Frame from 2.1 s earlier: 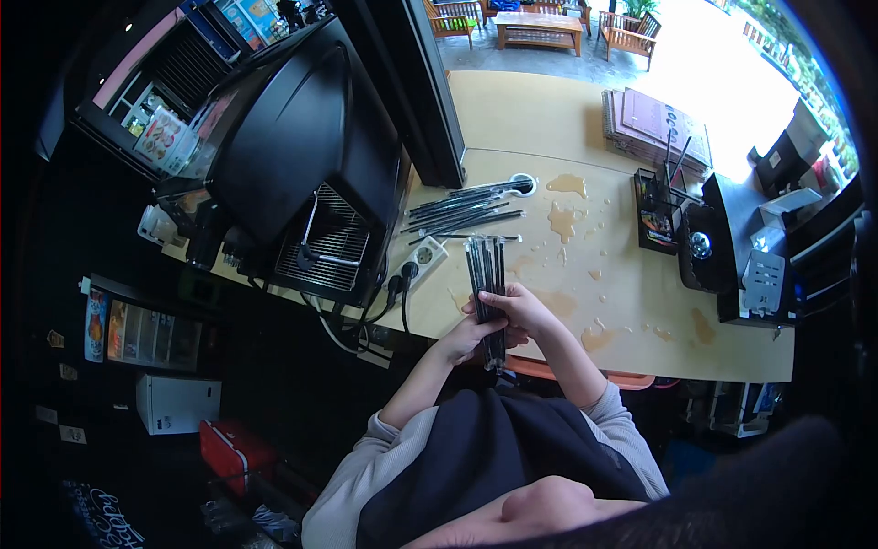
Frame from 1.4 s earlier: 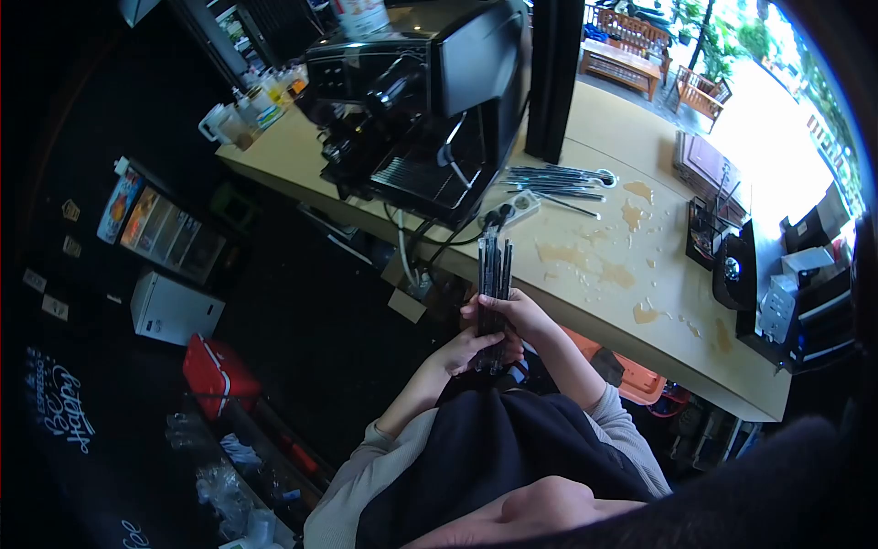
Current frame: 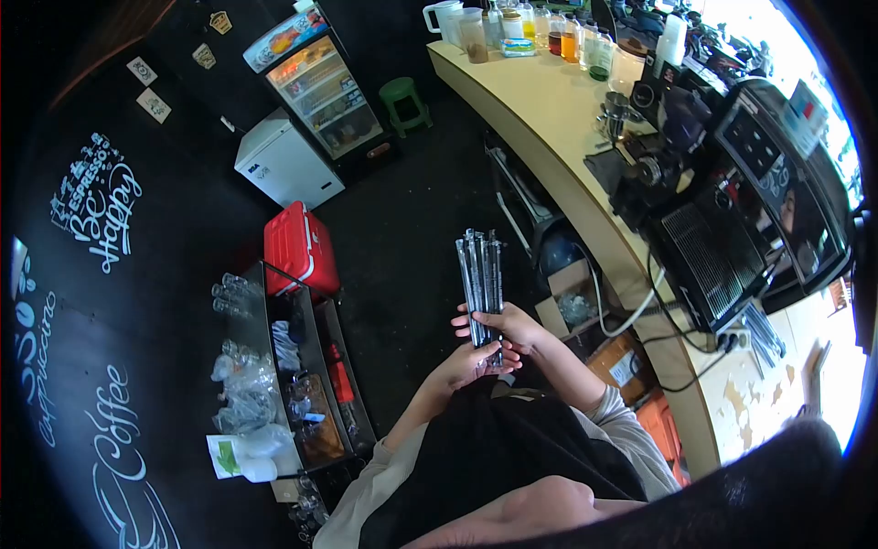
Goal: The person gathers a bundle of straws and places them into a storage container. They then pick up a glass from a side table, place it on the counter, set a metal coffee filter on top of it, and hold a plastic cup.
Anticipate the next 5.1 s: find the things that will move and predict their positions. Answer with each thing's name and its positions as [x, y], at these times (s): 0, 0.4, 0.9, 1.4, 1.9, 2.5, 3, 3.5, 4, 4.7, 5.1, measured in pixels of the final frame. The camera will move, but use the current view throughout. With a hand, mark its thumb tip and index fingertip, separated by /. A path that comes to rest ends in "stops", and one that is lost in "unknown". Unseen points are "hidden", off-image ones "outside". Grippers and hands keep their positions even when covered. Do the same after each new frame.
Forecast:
bundle of black wrapped straws: [481, 291] [470, 211] [470, 141] [487, 109] [554, 82] [622, 60] [649, 60] [721, 76] [744, 112] stops
left hand: [497, 338]/[512, 343] [484, 248]/[496, 258] [468, 167]/[479, 178] [475, 129]/[481, 139] [537, 98]/[541, 107] [596, 77]/[599, 86] [623, 76]/[623, 85] [660, 78]/[669, 78] [680, 93]/[688, 86] stops
right hand: [476, 311]/[462, 303] [464, 220]/[452, 221] [459, 142]/[453, 144] [475, 109]/[473, 109] [541, 75]/[540, 78] [600, 52]/[600, 58] [636, 45]/[638, 50] [721, 67]/[724, 74] [742, 102]/[745, 115] [735, 83]/[747, 77] [731, 90]/[741, 94]

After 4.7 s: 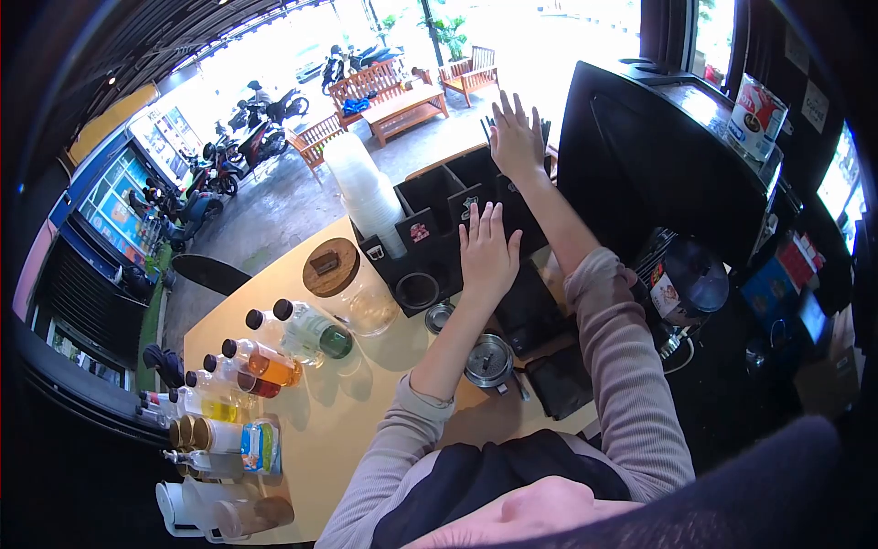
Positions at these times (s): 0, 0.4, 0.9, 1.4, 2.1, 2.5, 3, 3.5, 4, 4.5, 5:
left hand: [518, 228]/[497, 202] [508, 228]/[487, 201] [485, 336]/[452, 292] [494, 476]/[470, 440] [539, 541]/[545, 513] [631, 523]/[653, 491] [736, 468]/[754, 436] [764, 371]/[772, 339] [755, 300]/[754, 270] [739, 254]/[730, 229] [724, 245]/[711, 226]
right hand: [495, 123]/[499, 94] [495, 136]/[496, 125] [489, 340]/[481, 288] [498, 472]/[500, 436] [547, 548]/[564, 523] [637, 526]/[665, 499] [739, 469]/[762, 441] [768, 371]/[778, 344] [759, 297]/[762, 272] [741, 251]/[737, 225] [700, 217]/[691, 204]

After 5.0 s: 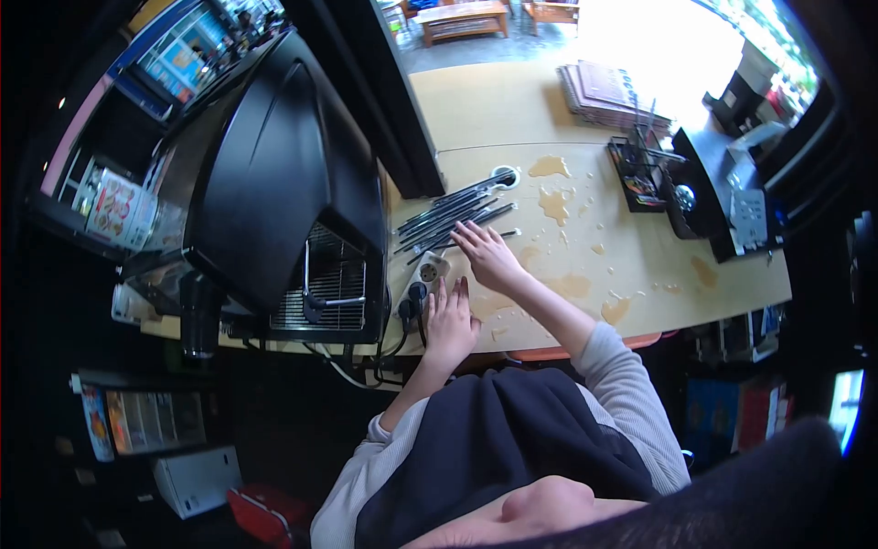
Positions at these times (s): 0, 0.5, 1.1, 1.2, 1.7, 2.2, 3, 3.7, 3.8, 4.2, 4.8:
bundle of black wrapped straws: [458, 228] [459, 228] [467, 225] [465, 220] [472, 192] [494, 230] [482, 213] [524, 252] [523, 253] [529, 257] [532, 281]
left hand: [472, 315]/[462, 277] [473, 308]/[453, 273] [488, 289]/[473, 256] [486, 289]/[471, 257] [497, 238]/[465, 215] [507, 213]/[519, 221] [507, 203]/[510, 194] [545, 276]/[557, 270] [544, 279]/[556, 272] [537, 295]/[549, 293] [535, 324]/[547, 318]
right hand: [473, 255]/[455, 228] [464, 232]/[454, 223] [470, 225]/[463, 221] [471, 218]/[463, 215] [480, 199]/[478, 204] [500, 240]/[490, 249] [544, 220]/[520, 220] [506, 225]/[484, 219] [503, 223]/[486, 222] [523, 187]/[508, 173] [521, 211]/[504, 203]

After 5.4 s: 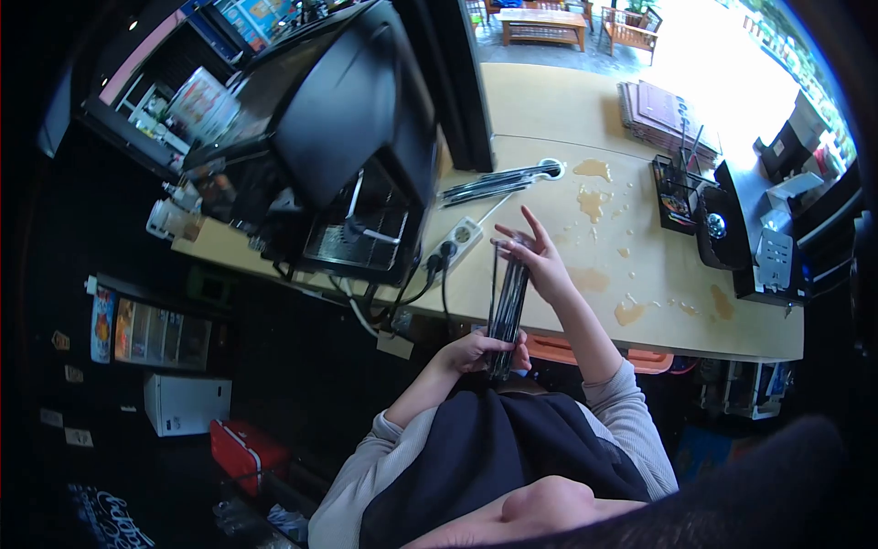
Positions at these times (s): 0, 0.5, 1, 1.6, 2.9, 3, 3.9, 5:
bundle of black wrapped straws: [506, 306] [398, 399] [339, 469] [278, 439] [193, 318] [196, 310] [206, 215] [210, 166]
left hand: [508, 345]/[523, 340] [421, 437]/[434, 434] [369, 492]/[380, 486] [308, 453]/[317, 446] [199, 333]/[209, 327] [201, 326]/[210, 322] [202, 238]/[213, 237] [213, 193]/[220, 193]
right hand: [510, 242]/[511, 212] [384, 402]/[380, 408] [327, 475]/[327, 480] [273, 454]/[275, 457] [186, 322]/[189, 330] [189, 314]/[191, 320] [199, 219]/[200, 223] [196, 167]/[202, 168]

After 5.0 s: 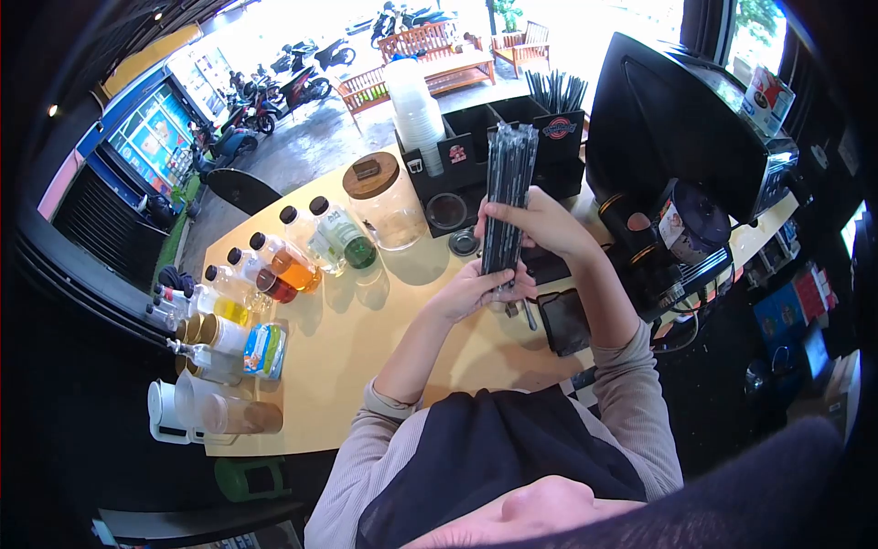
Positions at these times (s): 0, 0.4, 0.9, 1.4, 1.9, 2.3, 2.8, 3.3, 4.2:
bundle of black wrapped straws: [506, 203] [537, 120] [569, 83] [565, 95] [553, 93] stops
left hand: [509, 268]/[521, 263] [483, 261]/[502, 264] [487, 284]/[501, 317] [491, 289]/[504, 319] [487, 291]/[497, 318] [485, 292]/[497, 319] [486, 295]/[497, 322] [486, 300]/[495, 324] [463, 398]/[455, 359]
right hand: [487, 202]/[481, 210] [535, 92]/[526, 101] [562, 63]/[566, 71] [541, 99]/[558, 101] [538, 61]/[539, 45] [555, 60]/[561, 45] [526, 66]/[536, 54] [528, 67]/[538, 48] [424, 412]/[411, 383]

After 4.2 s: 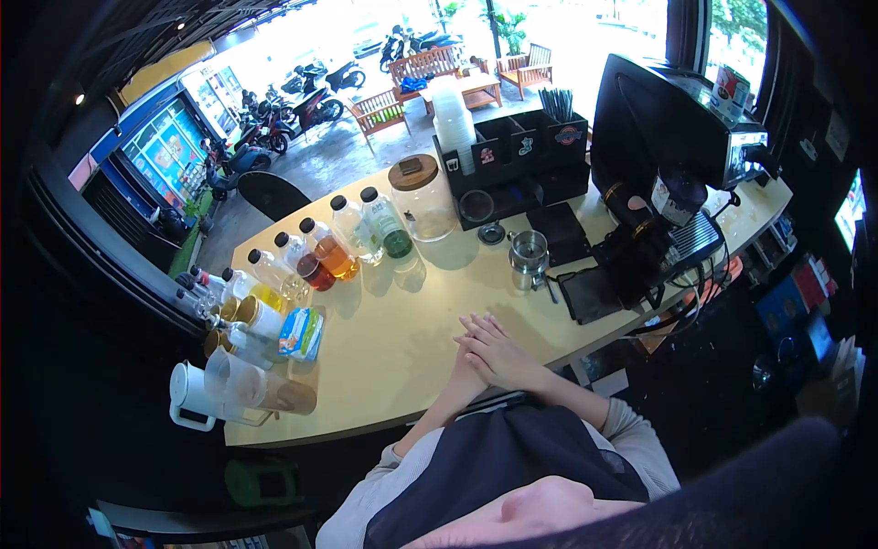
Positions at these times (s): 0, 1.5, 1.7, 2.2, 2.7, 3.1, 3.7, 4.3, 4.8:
left hand: [504, 350]/[495, 315] [731, 430]/[746, 401] [744, 422]/[757, 395] [760, 369]/[767, 344] [771, 296]/[772, 272] [758, 265]/[757, 245] [737, 221]/[726, 203] [725, 210]/[712, 195] [719, 200]/[705, 187]
right hand: [473, 358]/[461, 332] [734, 427]/[744, 403] [749, 420]/[758, 398] [765, 364]/[768, 346] [774, 288]/[773, 273] [763, 257]/[760, 242] [744, 214]/[734, 203] [716, 194]/[707, 182] [688, 184]/[679, 174]

